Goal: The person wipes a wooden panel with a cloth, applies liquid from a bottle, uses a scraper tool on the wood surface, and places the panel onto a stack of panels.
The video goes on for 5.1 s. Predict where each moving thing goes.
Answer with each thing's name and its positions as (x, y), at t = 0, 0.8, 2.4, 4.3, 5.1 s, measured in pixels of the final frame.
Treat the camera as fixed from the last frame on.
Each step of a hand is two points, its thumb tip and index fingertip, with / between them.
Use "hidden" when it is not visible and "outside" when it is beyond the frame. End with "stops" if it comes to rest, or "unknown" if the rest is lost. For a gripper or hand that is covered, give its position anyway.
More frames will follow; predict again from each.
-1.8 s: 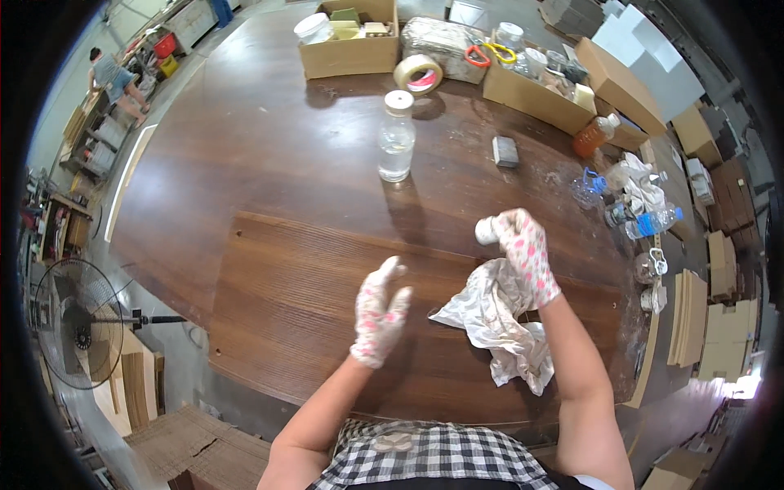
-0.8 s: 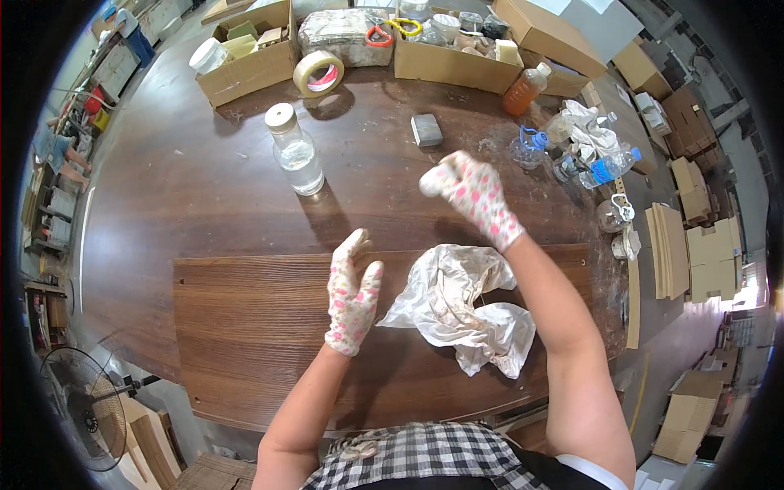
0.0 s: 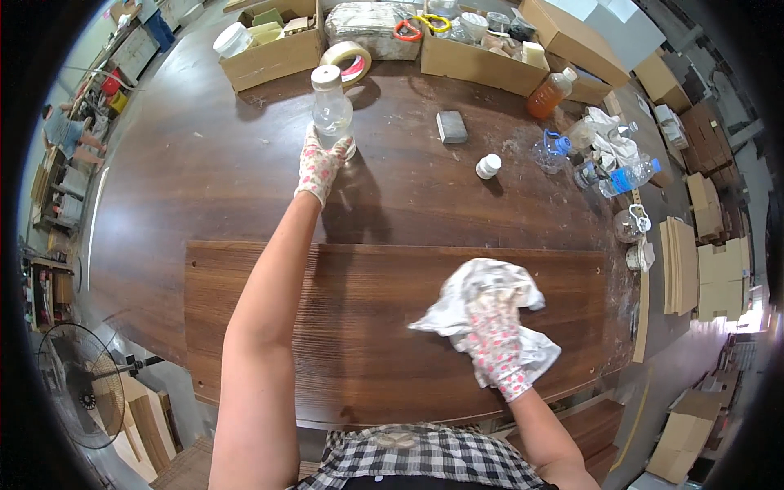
white cloth: (485, 312) (366, 302) (419, 283) (495, 420) (578, 357)
brown wooden panel: (398, 333) (394, 319) (407, 324) (431, 308) (402, 313)
left hand: (349, 139)/(322, 122) (194, 359)/(178, 349) (223, 372)/(205, 361) (189, 344)/(193, 359) (191, 383)/(183, 379)
right hand: (473, 335)/(481, 300) (350, 332)/(344, 294) (374, 272)/(378, 257) (520, 390)/(506, 394) (604, 338)/(598, 339)

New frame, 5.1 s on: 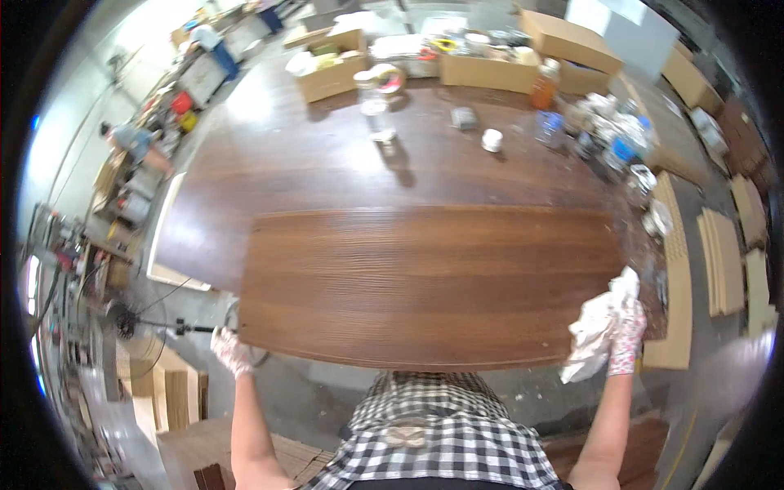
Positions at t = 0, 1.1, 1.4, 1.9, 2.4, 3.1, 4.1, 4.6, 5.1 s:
white cloth: (600, 325) (629, 309) (665, 298) (640, 311) (731, 207) (299, 213) (696, 261) (652, 232) (652, 232)
brown wooden panel: (429, 285) (397, 285) (392, 229) (420, 257) (435, 253) (408, 235) (521, 271) (480, 253) (425, 249)
left hand: (230, 330)/(223, 328) (230, 342)/(217, 334) (209, 268)/(221, 257) (188, 255)/(197, 235) (173, 236)/(179, 224) (211, 232)/(222, 216) (194, 217)/(178, 214) (176, 215)/(187, 202) (342, 301)/(382, 306)
right hand: (624, 300)/(619, 302) (654, 261)/(637, 250) (700, 257)/(705, 252) (674, 267)/(680, 268) (714, 225)/(719, 207) (178, 212)/(175, 193) (725, 260)/(720, 249) (703, 277)/(688, 257) (735, 326)/(725, 301)

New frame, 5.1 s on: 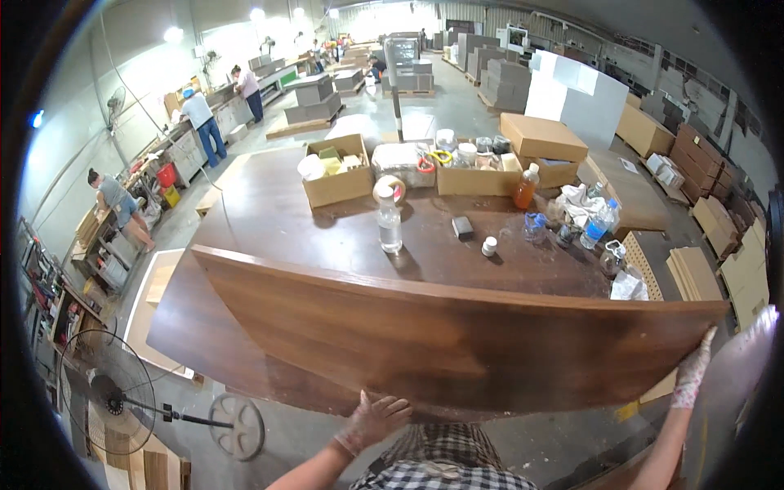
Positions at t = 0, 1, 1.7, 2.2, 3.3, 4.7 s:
brown wooden panel: (447, 345) (627, 396) (638, 460) (626, 472) (618, 488) (608, 487)
left hand: (370, 397)/(403, 399) (592, 377)/(586, 374) (659, 404)/(652, 407) (658, 426)/(650, 427) (652, 438)/(643, 432) (652, 432)/(643, 431)

